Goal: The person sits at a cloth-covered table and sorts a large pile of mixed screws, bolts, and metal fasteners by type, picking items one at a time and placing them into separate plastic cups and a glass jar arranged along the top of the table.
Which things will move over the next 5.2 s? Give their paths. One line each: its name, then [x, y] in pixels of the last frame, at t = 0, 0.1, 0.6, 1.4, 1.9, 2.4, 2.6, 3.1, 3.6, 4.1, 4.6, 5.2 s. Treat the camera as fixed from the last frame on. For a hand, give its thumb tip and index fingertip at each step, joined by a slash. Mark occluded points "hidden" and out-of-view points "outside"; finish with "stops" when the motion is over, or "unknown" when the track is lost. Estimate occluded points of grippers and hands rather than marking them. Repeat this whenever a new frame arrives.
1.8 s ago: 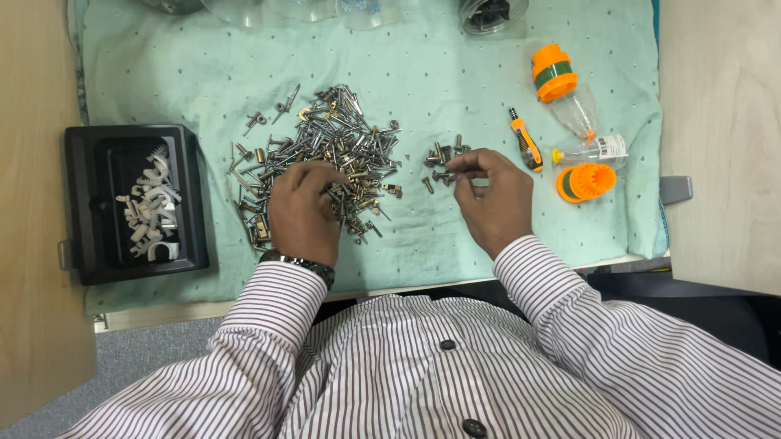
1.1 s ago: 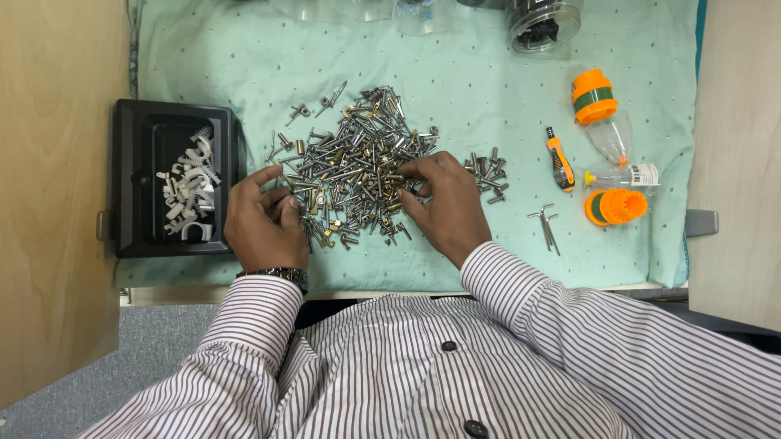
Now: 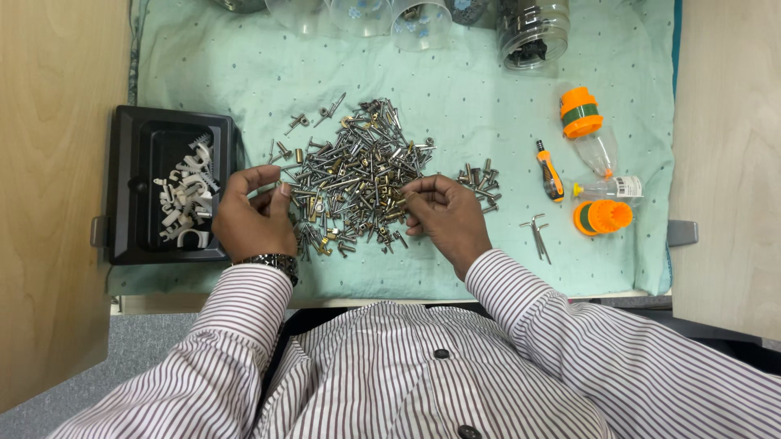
small metal bolt: [403, 199] [404, 197] [406, 195] [413, 197] [409, 198] [408, 194] [413, 192] [424, 211] [432, 201] [497, 182] [509, 176] hidden
left hand: [285, 190]/[272, 177] [288, 192]/[279, 178] [309, 201]/[301, 190] [308, 198]/[302, 195] [303, 195]/[299, 191] [311, 207]/[306, 202] [302, 204]/[305, 197] [408, 204]/[409, 195] [425, 191]/[431, 179] [422, 200]/[434, 196] [408, 194]/[421, 189] [356, 185]/[365, 177]
right hand: [407, 197]/[404, 194] [409, 196]/[405, 193] [408, 201]/[405, 196] [416, 196]/[401, 196] [423, 197]/[409, 196] [424, 190]/[410, 192] [428, 189]/[412, 191] [423, 184]/[401, 200] [442, 203]/[427, 197] [499, 184]/[503, 187] [519, 176]/[518, 167] [511, 180]/[507, 163]

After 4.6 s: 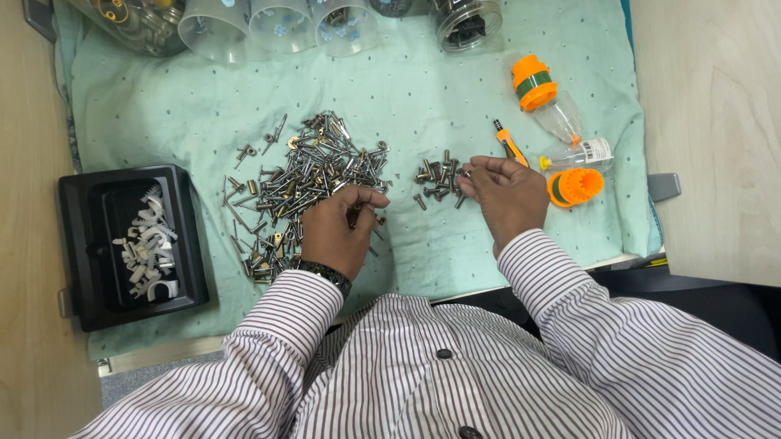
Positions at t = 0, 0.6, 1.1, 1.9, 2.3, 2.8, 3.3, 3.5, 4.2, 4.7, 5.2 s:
short silver screw: hidden hidden hidden hidden hidden hidden hidden hidden hidden [271, 177] [327, 184]
left hand: [367, 207]/[380, 200] [313, 209]/[320, 200] [276, 238]/[249, 200] [257, 214]/[250, 204] [266, 218]/[244, 194] [261, 216]/[243, 199] [264, 211]/[246, 199] [252, 206]/[247, 193] [255, 183]/[241, 171] [273, 186]/[272, 169] [269, 184]/[266, 180]
right hand: [474, 170]/[473, 161] [467, 176]/[459, 160] [385, 200]/[386, 154] [381, 185]/[378, 168] [391, 193]/[376, 182] [384, 200]/[373, 190] [386, 202]/[373, 193] [389, 201]/[376, 193] [394, 202]/[381, 193] [399, 203]/[386, 193] [406, 200]/[392, 190]

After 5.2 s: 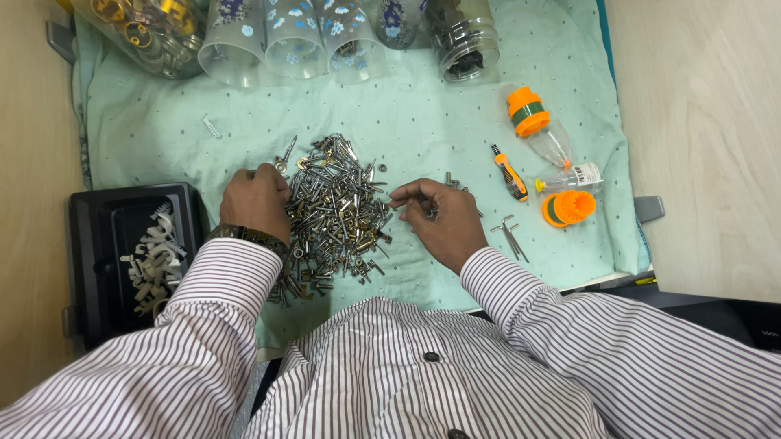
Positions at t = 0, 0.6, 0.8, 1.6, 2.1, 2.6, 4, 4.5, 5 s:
white plastic clip: [211, 127] [211, 127] [211, 127] [211, 127] [209, 129] [141, 217] hidden hidden hidden
short silver screw: [336, 191] [405, 199] [417, 192] [465, 182] hidden hidden hidden hidden hidden
thin metal pin: hidden hidden hidden hidden hidden [363, 188] [317, 150] [379, 150] [421, 66]
left hand: [280, 192]/[277, 188] [398, 198]/[400, 183] [413, 192]/[409, 178] [285, 175]/[275, 160] [241, 156]/[239, 139] [178, 233]/[168, 228] [307, 152]/[300, 148] [376, 147]/[359, 152] [419, 72]/[409, 68]
right hand: [411, 207]/[398, 198] [416, 186]/[394, 196] [430, 191]/[409, 193] [467, 197]/[465, 177] [425, 214]/[416, 208] [373, 193]/[364, 188] [324, 153]/[327, 145] [381, 163]/[379, 158] [432, 66]/[421, 73]

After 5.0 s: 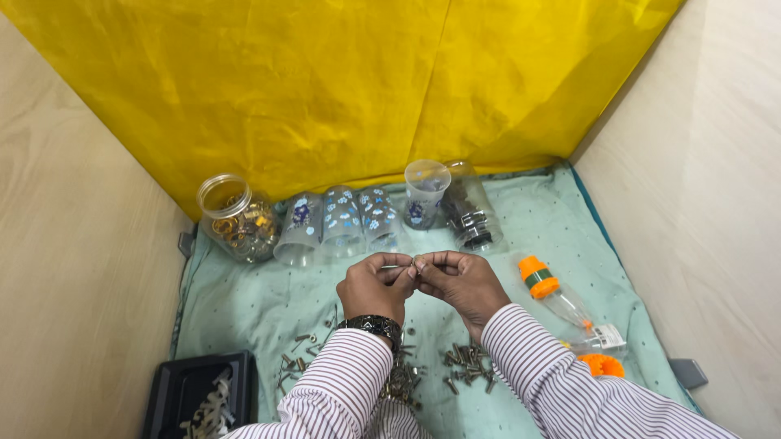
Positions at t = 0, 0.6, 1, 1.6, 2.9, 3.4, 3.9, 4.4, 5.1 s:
handful of short metal bolts: hidden hidden hidden [453, 350] [453, 350] [451, 340] [459, 334] [447, 313] [373, 239]
thin metal pin: [415, 263] [442, 164] hidden hidden hidden hidden hidden hidden hidden
left hand: [413, 269]/[406, 266] [419, 232]/[418, 226] [400, 248]/[401, 241] [387, 283]/[389, 275] [366, 357]/[372, 349] [362, 365]/[368, 357] [361, 369]/[368, 359] [376, 342]/[381, 333] [353, 239]/[366, 233]
right hand: [422, 264]/[417, 266] [441, 164]/[446, 166] [439, 181]/[445, 174] [439, 287]/[442, 279] [443, 368]/[461, 315] [444, 353]/[443, 331] [454, 327]/[454, 323] [458, 296]/[435, 295] [391, 242]/[379, 228]

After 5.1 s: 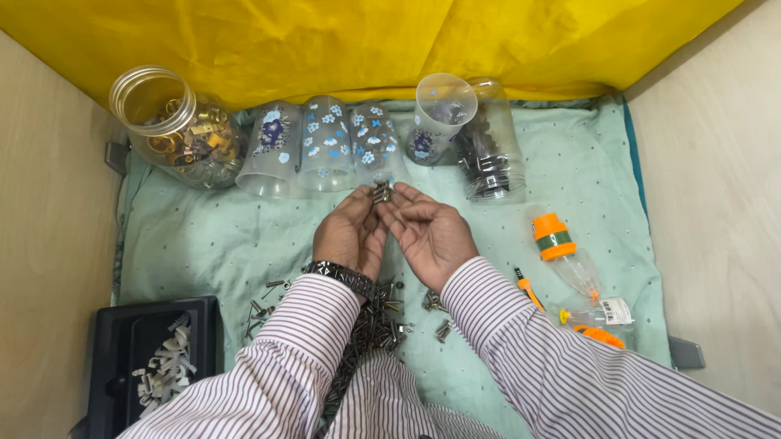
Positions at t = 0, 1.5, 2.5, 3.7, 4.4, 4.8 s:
handful of short metal bolts: hidden [439, 309] [451, 297] [406, 227] [394, 192] [394, 192]
left hand: [359, 195]/[375, 186] [382, 317]/[393, 308] [382, 317]/[391, 308] [374, 241]/[378, 224] [376, 259]/[387, 240] [385, 293]/[394, 281]
right hand: [406, 207]/[393, 183] [442, 329]/[439, 314] [440, 321]/[445, 307] [433, 216]/[407, 217] [441, 254]/[424, 240] [437, 368]/[453, 295]

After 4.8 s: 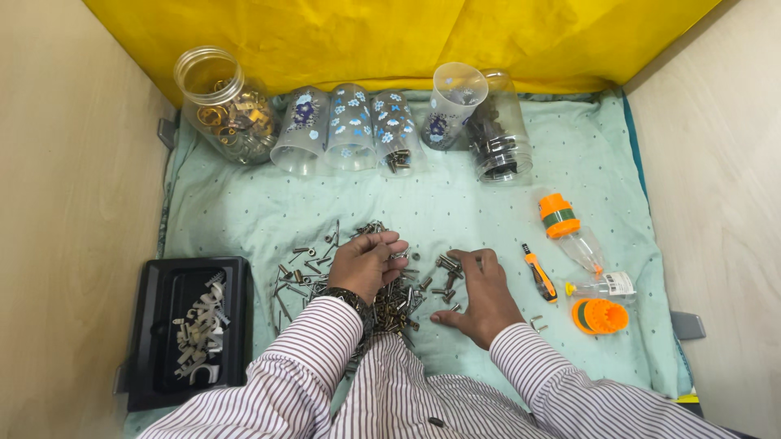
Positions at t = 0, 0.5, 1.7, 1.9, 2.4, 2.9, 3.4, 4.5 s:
handful of short metal bolts: [448, 271] [439, 279] [470, 263] [475, 265] [428, 267] [418, 267] [422, 232] [387, 164]
left hand: [387, 247]/[395, 238] [375, 264]/[385, 254] [362, 274]/[375, 264] [368, 272]/[382, 263] [385, 262]/[397, 255] [401, 262]/[411, 254] [390, 230]/[398, 219] [363, 241]/[372, 229]
right hand: [436, 315]/[451, 248] [431, 291]/[446, 265] [468, 249]/[464, 243] [481, 248]/[469, 242] [437, 250]/[412, 251] [430, 269]/[418, 261] [433, 217]/[416, 218] [400, 185]/[423, 174]

